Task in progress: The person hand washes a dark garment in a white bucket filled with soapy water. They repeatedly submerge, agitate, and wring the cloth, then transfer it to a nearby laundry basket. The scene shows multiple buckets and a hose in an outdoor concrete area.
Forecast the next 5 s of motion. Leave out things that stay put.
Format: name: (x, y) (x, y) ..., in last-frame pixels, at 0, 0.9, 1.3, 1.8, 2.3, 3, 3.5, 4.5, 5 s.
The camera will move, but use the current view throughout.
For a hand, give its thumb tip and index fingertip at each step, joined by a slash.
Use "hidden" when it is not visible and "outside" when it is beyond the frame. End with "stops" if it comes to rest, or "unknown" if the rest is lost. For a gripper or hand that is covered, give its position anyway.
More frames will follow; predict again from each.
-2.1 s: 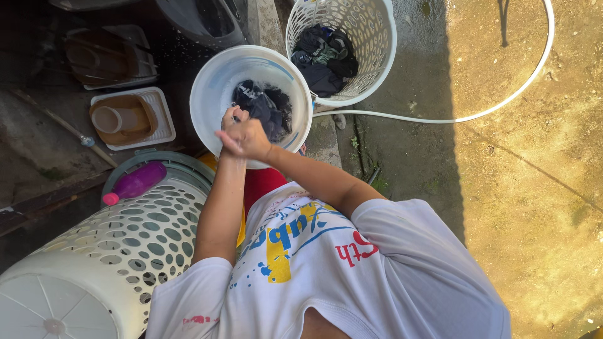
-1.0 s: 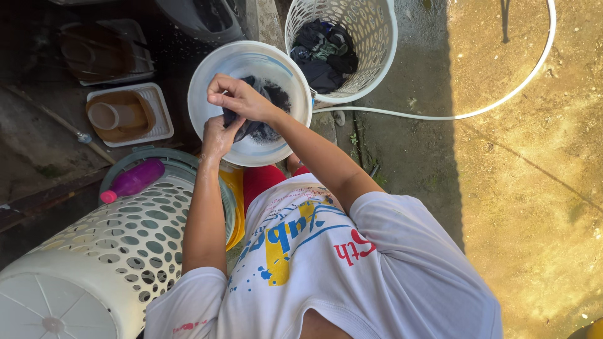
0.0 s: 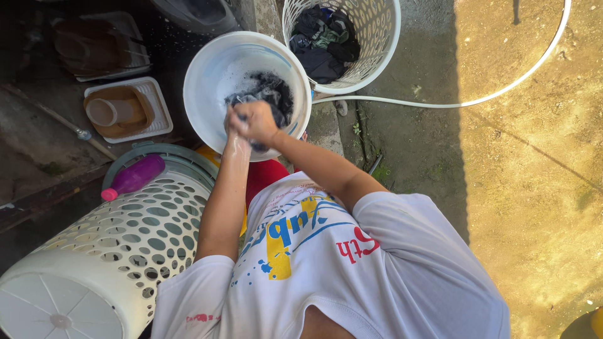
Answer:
dark navy garment: (261, 102) (243, 101) (244, 105) (264, 97) (261, 95) (269, 97) (257, 86) (262, 91) (267, 78)
left hand: (231, 101)/(244, 97) (247, 107)/(207, 81) (211, 98)/(212, 91) (231, 97)/(244, 96) (241, 93)/(255, 92) (270, 98)/(259, 79) (220, 65)/(237, 67) (247, 74)/(258, 80) (268, 95)/(261, 86)
right hand: (232, 114)/(238, 119) (254, 110)/(247, 104) (248, 117)/(251, 107) (229, 104)/(246, 112) (243, 89)/(249, 95) (265, 87)/(259, 68) (255, 97)/(266, 87) (254, 72)/(259, 69) (263, 50)/(262, 54)

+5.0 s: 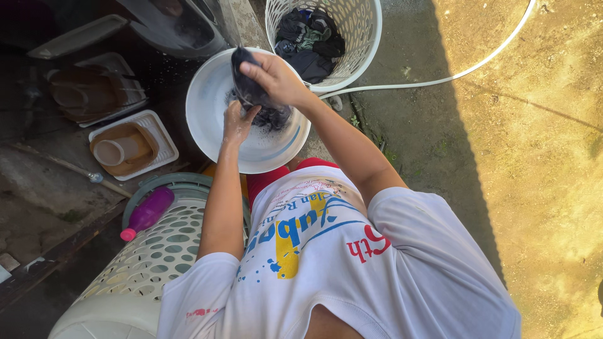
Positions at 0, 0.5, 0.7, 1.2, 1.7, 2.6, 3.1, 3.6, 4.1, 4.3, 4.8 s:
dark navy garment: (254, 92) (241, 107) (256, 102) (256, 102) (257, 108) (232, 112) (264, 108) (261, 112) (264, 110) (249, 115) (244, 115)
left hand: (260, 107)/(251, 99) (205, 97)/(222, 98) (229, 99)/(242, 99) (237, 104)/(246, 105) (239, 101)/(246, 105) (228, 99)/(232, 100) (249, 105)/(263, 103) (247, 103)/(266, 103) (238, 104)/(259, 102) (211, 110)/(239, 98) (210, 107)/(222, 99)
right hand: (244, 67)/(244, 71) (239, 121)/(248, 109) (224, 117)/(232, 113) (238, 107)/(246, 106) (233, 125)/(239, 122) (266, 113)/(260, 108) (244, 104)/(259, 111) (244, 126)/(259, 133) (242, 128)/(255, 132) (264, 96)/(267, 93) (270, 115)/(263, 107)

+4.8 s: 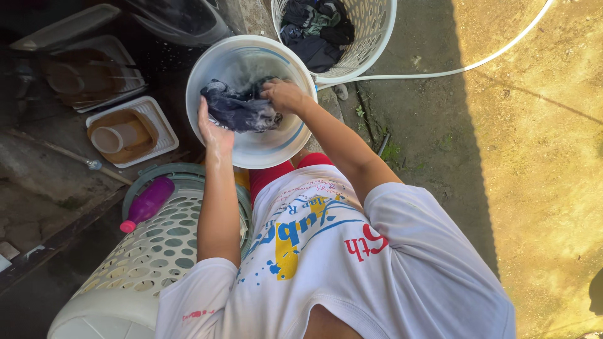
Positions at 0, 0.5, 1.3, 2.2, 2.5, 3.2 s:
dark navy garment: (242, 108) (258, 99) (257, 109) (258, 99) (263, 105) (262, 97)
left hand: (207, 100)/(219, 91) (234, 105)/(249, 99) (231, 99)/(246, 91) (228, 95)/(244, 88) (240, 95)/(257, 94) (224, 96)/(227, 87)
right hand: (270, 109)/(262, 101) (238, 112)/(248, 116) (257, 94)/(257, 83) (227, 113)/(242, 119) (236, 116)/(245, 122) (280, 90)/(269, 85)

